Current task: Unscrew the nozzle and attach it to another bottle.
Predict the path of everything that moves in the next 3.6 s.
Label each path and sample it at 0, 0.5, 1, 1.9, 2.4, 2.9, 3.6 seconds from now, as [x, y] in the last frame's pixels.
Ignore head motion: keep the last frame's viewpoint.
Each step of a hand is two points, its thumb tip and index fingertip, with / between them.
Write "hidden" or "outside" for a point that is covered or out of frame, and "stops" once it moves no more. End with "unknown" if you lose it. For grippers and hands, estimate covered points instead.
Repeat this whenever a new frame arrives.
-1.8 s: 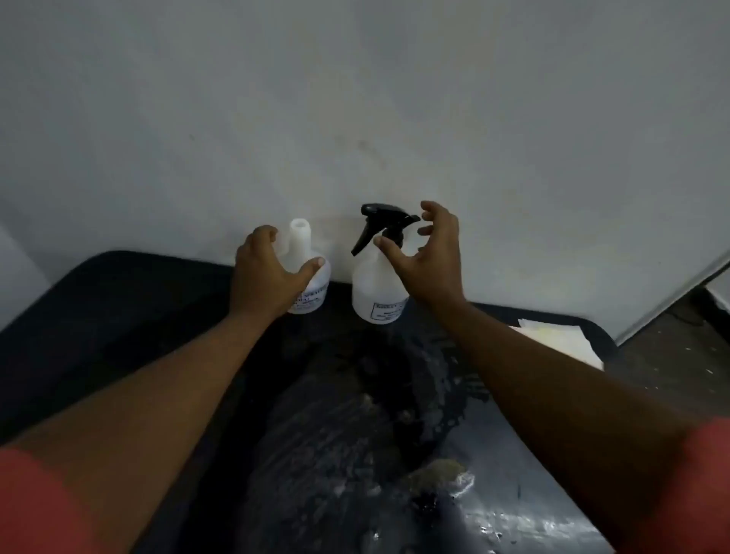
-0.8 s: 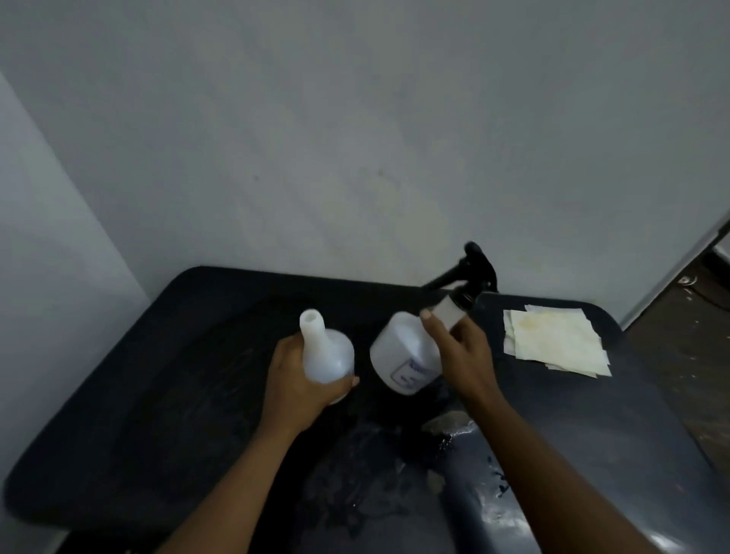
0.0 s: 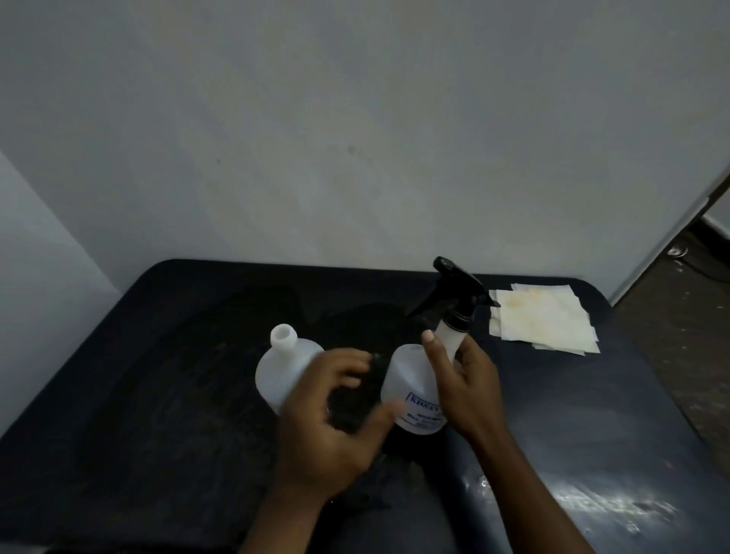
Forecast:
white plastic bottle with blue label: [419, 386] [413, 356] [420, 360] [428, 372] [423, 363] stops
black trigger spray nozzle: [460, 288] [416, 249] [445, 248] [453, 255] [464, 255] [467, 254] [472, 254]
left hand: [397, 396]/[367, 355] [439, 399]/[388, 319] [439, 401]/[407, 324] [443, 407]/[418, 337] [437, 396]/[414, 331] stops
right hand: [429, 335]/[427, 348] [437, 294]/[420, 310] [446, 280]/[431, 281] [463, 282]/[430, 284] [460, 288]/[435, 285] [469, 284]/[436, 280] [463, 281]/[432, 276]

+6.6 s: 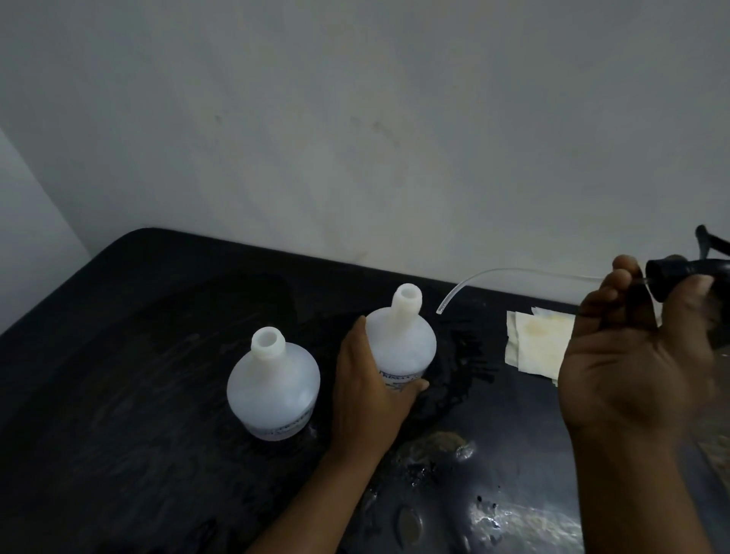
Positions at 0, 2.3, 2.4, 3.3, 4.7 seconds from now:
white plastic bottle with blue label: [274, 388] [307, 376] [306, 373] [321, 374] [326, 379]
black trigger spray nozzle: hidden hidden [599, 208] [386, 244] [368, 255]

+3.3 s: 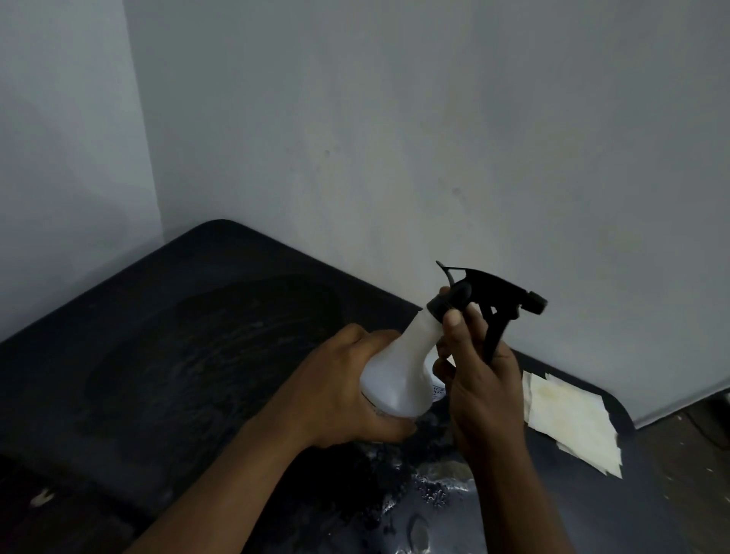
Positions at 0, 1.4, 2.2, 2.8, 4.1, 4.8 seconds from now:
black trigger spray nozzle: [488, 294] [457, 296] [441, 285] [450, 292] [432, 276] [444, 284]
left hand: [415, 436]/[414, 344] [423, 439]/[418, 353] [428, 436]/[412, 347] [426, 441]/[411, 347] [424, 432]/[410, 335] [427, 446]/[424, 351]
right hand: [451, 312]/[437, 302] [438, 321]/[438, 295] [423, 319]/[434, 320] [421, 312]/[431, 318] [430, 318]/[433, 298] [426, 327]/[441, 323]

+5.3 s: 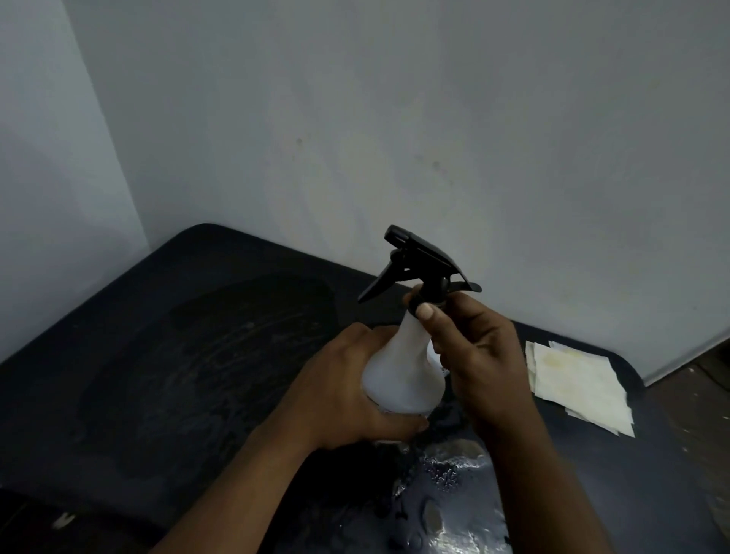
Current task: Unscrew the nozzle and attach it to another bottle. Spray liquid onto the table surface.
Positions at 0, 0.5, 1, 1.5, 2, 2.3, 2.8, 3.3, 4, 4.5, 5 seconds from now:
white plastic bottle with blue label: [403, 378] [435, 424] [469, 434] [523, 435] [510, 437] [494, 435] [488, 445] [484, 432] [449, 474] [399, 380] [496, 376]
white plastic bottle with blue label: hidden [414, 343] [414, 343] [441, 353] [377, 273] [321, 254] [313, 250] stops
black trigger spray nozzle: [421, 258] [465, 279] [478, 302] [563, 310] [546, 309] [516, 308] [495, 317] [394, 333] [304, 395] [295, 301] [405, 291]
left hand: [428, 431]/[423, 340] [437, 471]/[443, 356] [402, 412]/[397, 354] [483, 324]/[456, 278] [386, 252]/[375, 233] [329, 233]/[323, 212] [362, 219]/[345, 184] [186, 225]/[186, 232] [50, 229]/[74, 239] [49, 255]/[67, 248] [186, 216]/[235, 228]
right hand: [421, 309]/[408, 308] [430, 328]/[411, 302] [447, 323]/[435, 317] [527, 318]/[512, 310] [515, 321]/[498, 309] [488, 320]/[476, 309] [467, 320]/[456, 330] [381, 350]/[389, 367] [281, 423]/[300, 432] [278, 320]/[291, 327] [388, 312]/[399, 319]

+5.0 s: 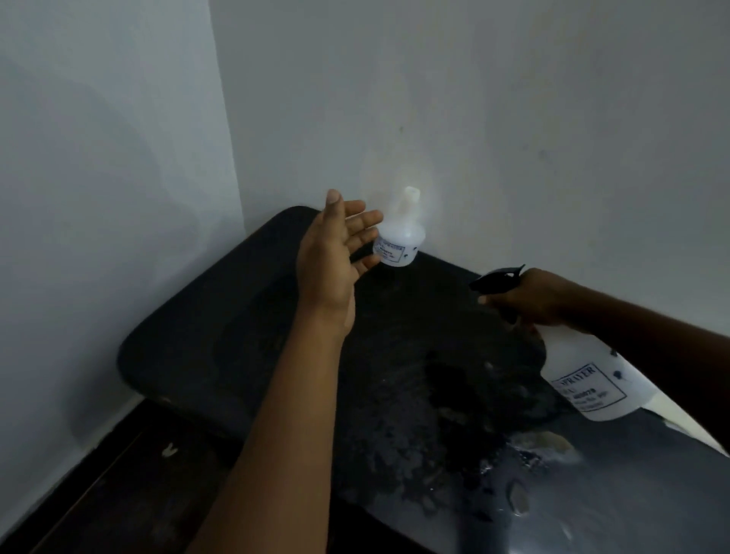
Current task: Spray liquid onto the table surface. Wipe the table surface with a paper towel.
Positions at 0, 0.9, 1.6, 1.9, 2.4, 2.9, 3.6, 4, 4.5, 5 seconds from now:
white plastic bottle with blue label: [591, 374] [636, 520] [507, 302] [479, 270] [475, 274] stops
black trigger spray nozzle: [500, 280] [481, 404] [524, 220] [510, 207] [501, 208] stops
white paper towel: [678, 417] [678, 417] [678, 417] [678, 417] [678, 417] [678, 417] [672, 388] [676, 381] [682, 388] [664, 384]
left hand: [330, 193]/[364, 207] [360, 204]/[406, 223] [352, 199]/[393, 216] [345, 200]/[387, 213] [342, 197]/[395, 212] [374, 202]/[424, 218] [412, 211]/[453, 229] [450, 222]/[489, 240] [432, 217]/[469, 236] [420, 214]/[448, 230]
right hand: [481, 299]/[489, 307] [471, 432]/[477, 438] [527, 228]/[522, 232] [508, 217]/[509, 212] [530, 200]/[535, 189] [612, 347]/[641, 347] [646, 357]/[673, 367] [654, 376]/[667, 385] [626, 357]/[639, 375] [635, 354]/[643, 369]

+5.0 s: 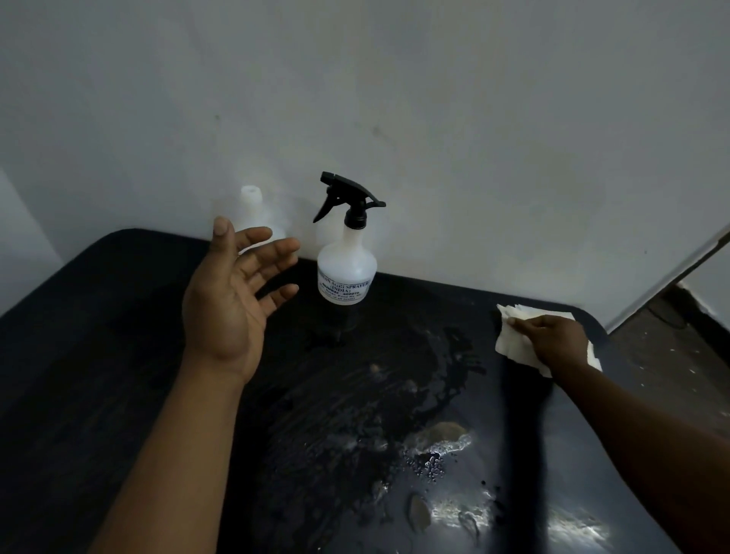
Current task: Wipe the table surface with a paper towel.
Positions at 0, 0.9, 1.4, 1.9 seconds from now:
white paper towel: [532, 340] [211, 433] [236, 352] [139, 347]
left hand: [222, 220]/[273, 233] [49, 206]/[138, 210] outside/[75, 208] outside/[24, 205]
right hand: [507, 315]/[517, 326] [307, 349]/[306, 347] [255, 346]/[283, 307] [115, 369]/[132, 326]

